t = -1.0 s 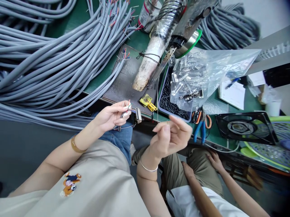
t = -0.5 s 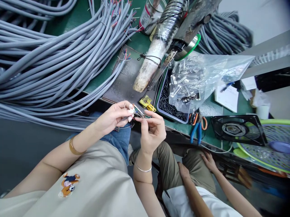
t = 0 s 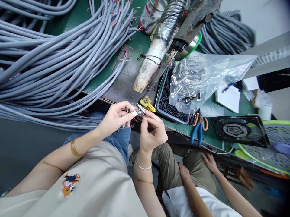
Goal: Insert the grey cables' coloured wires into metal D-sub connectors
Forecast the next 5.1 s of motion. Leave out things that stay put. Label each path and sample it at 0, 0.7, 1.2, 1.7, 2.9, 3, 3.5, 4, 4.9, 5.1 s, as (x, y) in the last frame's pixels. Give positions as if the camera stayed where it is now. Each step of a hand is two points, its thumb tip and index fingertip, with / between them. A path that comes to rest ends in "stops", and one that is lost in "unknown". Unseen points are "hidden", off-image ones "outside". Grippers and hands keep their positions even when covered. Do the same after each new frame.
metal D-sub connector: (140, 110) (143, 109) (134, 124) (140, 111) (144, 101) stops
grey cable with coloured wires: (128, 115) (126, 117) (120, 123) (126, 116) (129, 104) stops
left hand: (139, 115)/(132, 113) (135, 114)/(129, 113) (124, 124)/(119, 123) (137, 116)/(132, 113) (136, 104)/(137, 105) (135, 103)/(137, 104) (136, 103)/(138, 105) (138, 104)/(136, 104) (137, 104)/(136, 105) (138, 106)/(137, 104)
right hand: (143, 118)/(145, 118) (152, 120)/(154, 123) (154, 125)/(159, 127) (144, 119)/(145, 121) (146, 108)/(146, 112) (146, 108)/(146, 111) (145, 109)/(146, 111) (144, 110)/(145, 112) (141, 109)/(141, 112) (142, 110)/(144, 112)

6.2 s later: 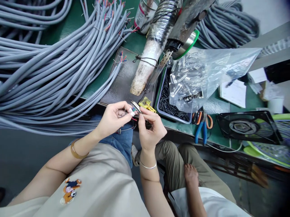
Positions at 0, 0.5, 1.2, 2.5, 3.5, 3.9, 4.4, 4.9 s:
metal D-sub connector: (136, 108) (140, 102) (140, 103) (141, 101) (143, 110) (143, 131) (148, 149) (142, 124)
grey cable with coloured wires: (125, 115) (128, 108) (127, 109) (127, 106) (128, 115) (119, 145) (125, 153) (127, 129)
left hand: (137, 115)/(130, 115) (136, 108)/(133, 109) (137, 109)/(133, 109) (136, 105)/(134, 107) (136, 115)/(136, 111) (134, 150)/(136, 143) (145, 162)/(135, 148) (142, 135)/(136, 132)
right hand: (140, 116)/(139, 116) (143, 110)/(143, 112) (141, 110)/(142, 113) (141, 107)/(142, 109) (148, 117)/(150, 119) (143, 133)/(145, 137) (155, 153)/(154, 150) (141, 131)/(138, 131)

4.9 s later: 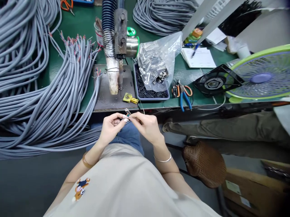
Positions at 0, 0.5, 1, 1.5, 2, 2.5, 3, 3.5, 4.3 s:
metal D-sub connector: (128, 113) (129, 117) (126, 114) (122, 109) (121, 103) (122, 100) stops
grey cable with coloured wires: (120, 121) (118, 127) (118, 122) (113, 117) (112, 110) (114, 107) (113, 104) stops
left hand: (130, 120)/(128, 120) (129, 121)/(125, 123) (126, 119)/(125, 120) (122, 110)/(118, 114) (122, 104)/(117, 107) (121, 102)/(118, 104) stops
right hand: (130, 119)/(128, 120) (130, 121)/(127, 120) (139, 115)/(139, 118) (128, 115)/(128, 115) (126, 111)/(126, 114) (127, 106)/(127, 108) (126, 105)/(125, 107) (126, 103)/(125, 106) (125, 102)/(124, 104)

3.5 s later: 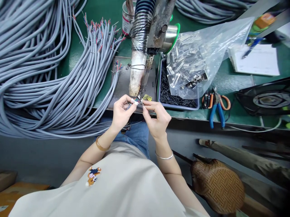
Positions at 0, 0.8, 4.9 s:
metal D-sub connector: (140, 101) (141, 101) (143, 115)
grey cable with coloured wires: (128, 107) (130, 106) (131, 122)
left hand: (140, 103)/(134, 104) (140, 103)/(136, 105) (137, 122)/(137, 118)

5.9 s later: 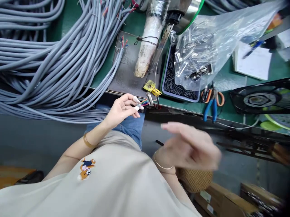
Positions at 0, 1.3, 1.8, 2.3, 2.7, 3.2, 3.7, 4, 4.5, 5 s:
metal D-sub connector: (150, 99) (159, 133) (149, 104) (150, 106) (148, 105) (149, 101) (148, 101) (146, 100) (145, 100) (149, 109)
grey cable with coloured wires: (135, 107) (141, 131) (134, 107) (136, 107) (135, 108) (136, 107) (134, 110) (132, 107) (132, 106) (135, 114)
small black sleeve: hidden (180, 87) (187, 78) (154, 102) (147, 106) hidden hidden hidden hidden hidden
left hand: (141, 108)/(136, 103) (151, 135)/(145, 136) (147, 106)/(142, 106) (149, 106)/(144, 107) (147, 109)/(144, 109) (143, 106)/(143, 105) (143, 109)/(143, 109) (144, 108)/(140, 106) (142, 105)/(136, 105) (145, 117)/(147, 117)
right hand: (182, 145)/(180, 134) (182, 88)/(178, 91) (192, 77)/(190, 78) (155, 101)/(153, 103) (150, 106)/(148, 109) (159, 102)/(161, 92) (152, 103)/(149, 98) (146, 109)/(144, 106) (179, 110)/(179, 107) (152, 105)/(150, 107)

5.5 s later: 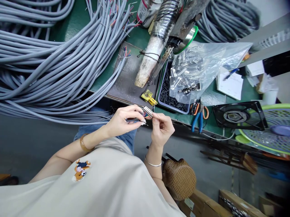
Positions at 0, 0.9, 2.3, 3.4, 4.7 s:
metal D-sub connector: (149, 112) (150, 114) (143, 93) (145, 92) (146, 91)
grey cable with coloured wires: (133, 121) (133, 120) (132, 99) (132, 94) (132, 94)
left hand: (143, 122)/(145, 123) (144, 123)/(145, 123) (143, 98)/(134, 98) (146, 93)/(136, 94) (146, 93)/(136, 94)
right hand: (153, 117)/(150, 115) (150, 116)/(150, 107) (150, 102)/(151, 106) (149, 97)/(150, 100) (146, 95)/(146, 97)

